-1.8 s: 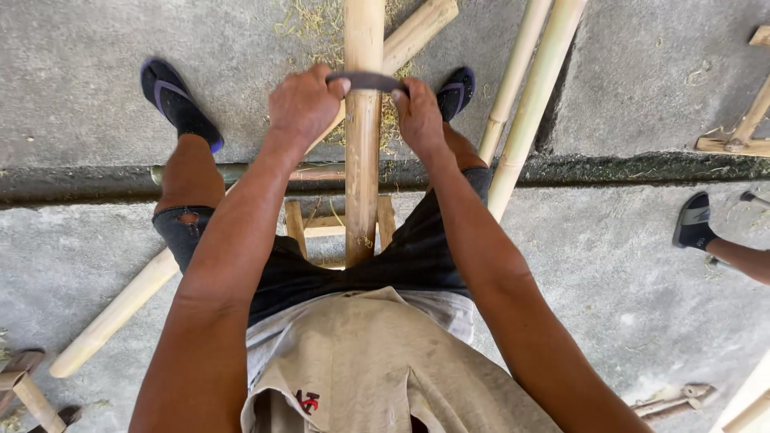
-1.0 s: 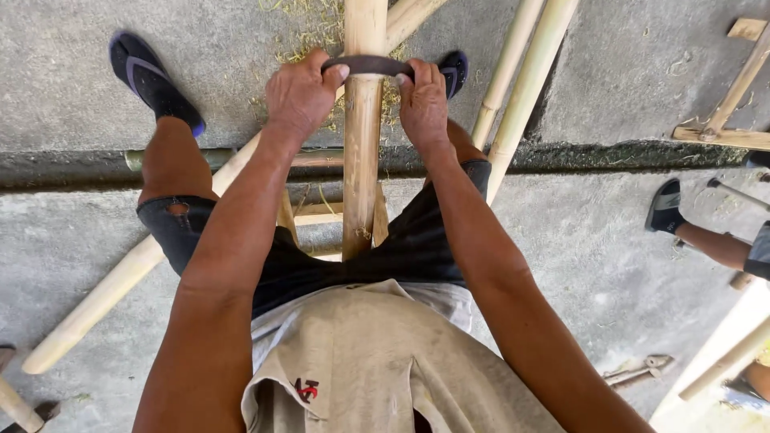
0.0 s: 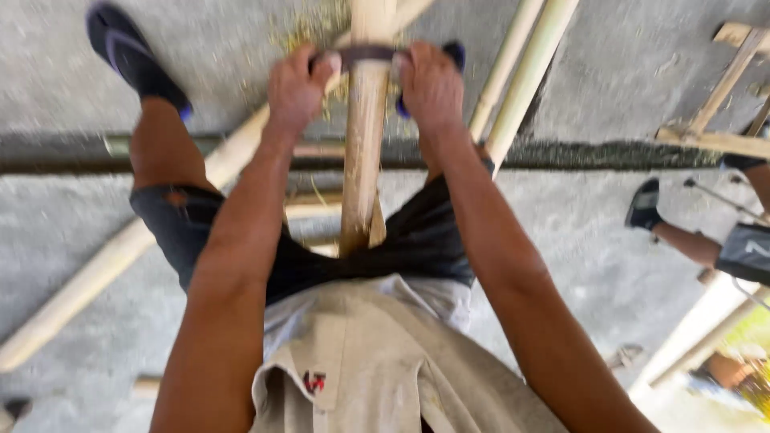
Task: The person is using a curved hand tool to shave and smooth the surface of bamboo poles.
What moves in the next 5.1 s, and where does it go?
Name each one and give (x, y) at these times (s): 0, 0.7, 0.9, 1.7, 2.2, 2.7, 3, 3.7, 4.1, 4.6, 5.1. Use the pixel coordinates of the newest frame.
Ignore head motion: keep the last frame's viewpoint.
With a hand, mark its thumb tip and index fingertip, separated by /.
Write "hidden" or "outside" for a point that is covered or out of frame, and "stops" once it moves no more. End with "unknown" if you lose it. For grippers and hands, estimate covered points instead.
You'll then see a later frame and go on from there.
curved sickle knife: (354, 53) (350, 60) (349, 71) (345, 66) (358, 65) (363, 60) (357, 104) (360, 28) (355, 128) (267, 123) (255, 137)
left hand: (339, 58)/(324, 75) (333, 82)/(321, 93) (332, 78)/(320, 87) (330, 79)/(317, 92) (347, 59)/(326, 59) (346, 58)/(327, 64) (343, 108)/(324, 107) (344, 35)/(328, 45) (341, 133)/(324, 140) (261, 158)/(266, 173) (250, 168)/(262, 177)
right hand: (400, 59)/(410, 57) (391, 64)/(406, 65) (390, 72)/(404, 74) (385, 69)/(400, 76) (411, 62)/(419, 66) (407, 61)/(416, 63) (400, 113)/(408, 114) (407, 34)/(415, 43) (397, 132)/(405, 131) (382, 89)/(398, 47) (361, 130)/(375, 131)

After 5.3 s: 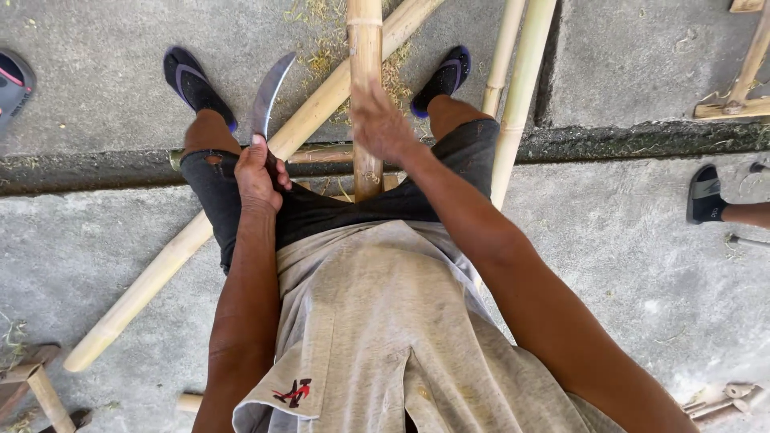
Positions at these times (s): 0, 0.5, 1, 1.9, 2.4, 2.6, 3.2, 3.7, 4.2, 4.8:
curved sickle knife: (262, 108) (281, 117) (302, 110) (275, 93) (302, 69) (334, 28) (345, 19) (346, 26) (344, 38) (346, 98)
thick pale bamboo pole: (366, 90) (366, 90) (354, 97) (362, 104) (359, 117) stops
left hand: (253, 132)/(267, 148) (276, 141)/(278, 156) (297, 137)/(299, 147) (277, 121)/(279, 133) (282, 91)/(288, 110) (321, 42)/(315, 62) (336, 26)/(322, 37) (333, 32)/(325, 40) (331, 45)/(322, 54) (335, 107)/(320, 113)
right hand: (355, 130)/(368, 124) (407, 143)/(412, 117) (356, 160)/(374, 142) (341, 147)/(361, 130) (365, 93)/(388, 63) (370, 22)/outside (379, 22)/(388, 18) (379, 30)/(387, 32) (376, 41)/(386, 41) (377, 100)/(385, 94)

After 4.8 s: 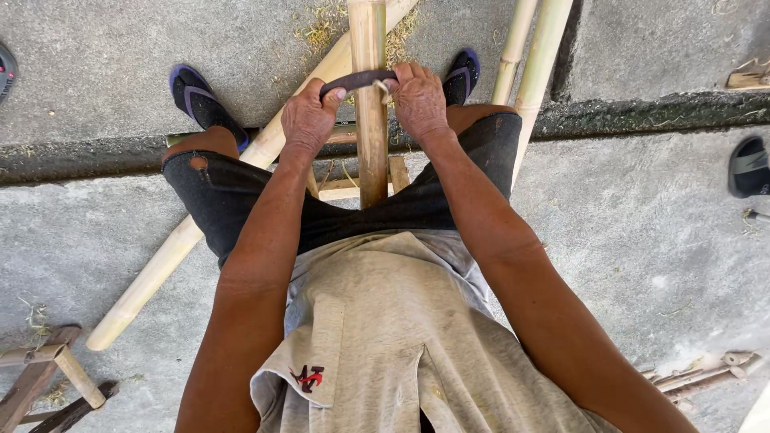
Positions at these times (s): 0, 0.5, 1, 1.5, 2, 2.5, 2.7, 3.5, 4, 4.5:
curved sickle knife: (354, 81) (355, 141) (358, 146) (345, 1) (349, 31) (352, 87) (352, 114) (357, 50) (354, 15) (351, 85)
left hand: (343, 91)/(327, 98) (347, 152)/(332, 152) (347, 153)/(336, 155) (334, 10)/(323, 16) (338, 41)/(327, 48) (343, 97)/(331, 100) (343, 124)/(331, 125) (346, 59)/(334, 71) (339, 14)/(328, 23) (338, 92)/(330, 104)
right hand: (388, 82)/(396, 74) (386, 143)/(396, 135) (387, 150)/(400, 151) (384, 5)/(397, 4) (384, 34)/(396, 29) (384, 90)/(397, 87) (384, 117)/(396, 113) (390, 51)/(404, 54) (391, 15)/(406, 24) (385, 86)/(399, 87)

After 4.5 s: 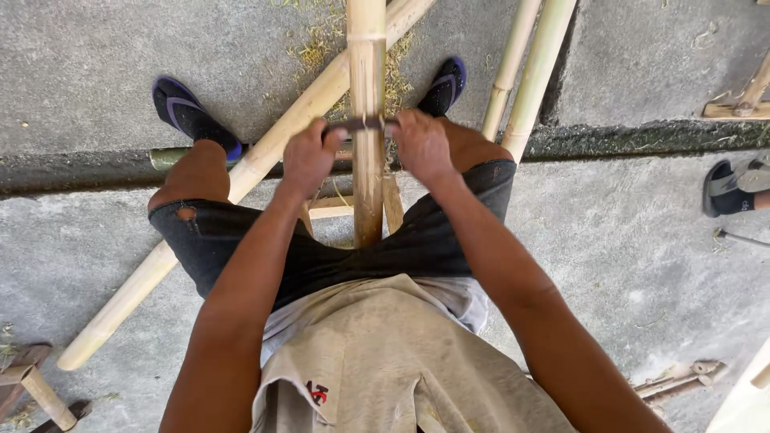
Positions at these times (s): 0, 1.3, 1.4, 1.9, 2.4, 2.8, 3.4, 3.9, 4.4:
curved sickle knife: (355, 124) (359, 157) (359, 168) (354, 141) (350, 53) (352, 98) (356, 173) (346, 85) (342, 69)
left hand: (342, 131)/(333, 142) (350, 164)/(339, 166) (351, 176)/(340, 176) (342, 147)/(330, 153) (339, 61)/(327, 67) (344, 106)/(333, 110) (345, 176)/(338, 177) (337, 92)/(325, 99) (338, 79)/(323, 83)
right hand: (389, 127)/(402, 127) (395, 162)/(403, 155) (394, 173)/(403, 170) (389, 149)/(402, 149) (386, 54)/(402, 51) (389, 101)/(404, 102) (394, 176)/(404, 178) (382, 89)/(399, 96) (379, 72)/(395, 73)

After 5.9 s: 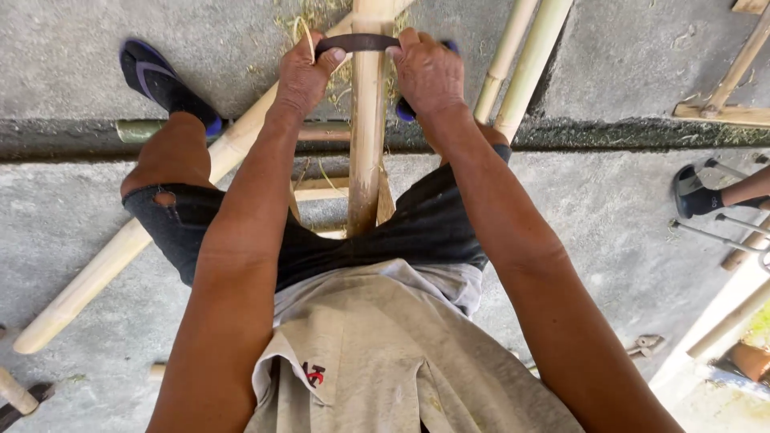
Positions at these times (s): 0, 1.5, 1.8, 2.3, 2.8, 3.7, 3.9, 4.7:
curved sickle knife: (351, 42) (362, 114) (358, 196) (368, 149) (362, 116) (374, 83) (374, 94) (374, 90)
left hand: (344, 50)/(334, 47) (347, 124)/(338, 131) (347, 204)/(334, 204) (357, 178)/(356, 177) (350, 144)/(347, 149) (330, 87)/(345, 68) (334, 92)/(345, 85) (339, 68)/(339, 70)
right hand: (391, 50)/(409, 57) (398, 119)/(410, 118) (390, 201)/(399, 196) (520, 269)/(528, 251) (547, 254)/(551, 233) (438, 69)/(438, 78) (428, 68)/(420, 86) (427, 75)/(419, 86)

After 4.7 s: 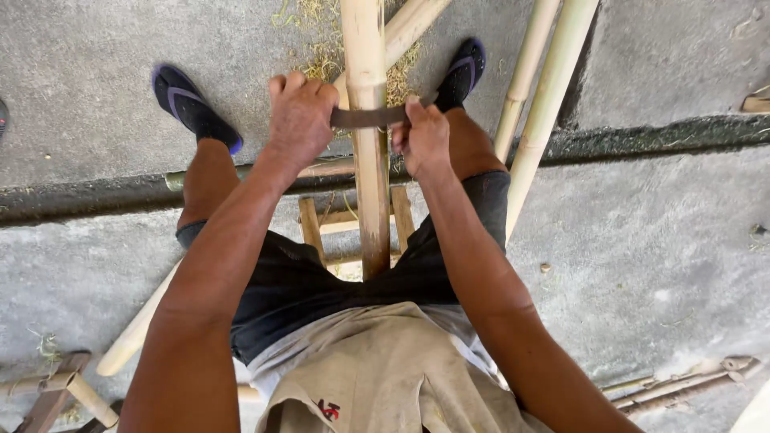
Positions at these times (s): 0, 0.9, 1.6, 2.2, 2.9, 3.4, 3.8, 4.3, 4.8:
curved sickle knife: (361, 118) (361, 101) (358, 82) (244, 41) (360, 100) (366, 113) (361, 76) (366, 120) (372, 134)
thick pale bamboo pole: (369, 140) (369, 140) (369, 140) (366, 133) (351, 130) (348, 127) (351, 128) (361, 136) (365, 139)
left hand: (325, 100)/(325, 102) (333, 97)/(328, 103) (330, 75)/(329, 83) (276, 86)/(275, 56) (324, 100)/(320, 92) (336, 106)/(330, 99) (333, 85)/(324, 84) (335, 103)/(331, 97) (331, 123)/(329, 125)
right hand: (413, 97)/(405, 110) (409, 74)/(403, 97) (414, 50)/(408, 67) (335, 147)/(334, 102) (349, 170)/(373, 151) (348, 170)/(375, 148) (349, 171)/(379, 149) (352, 173)/(379, 155) (357, 170)/(386, 150)

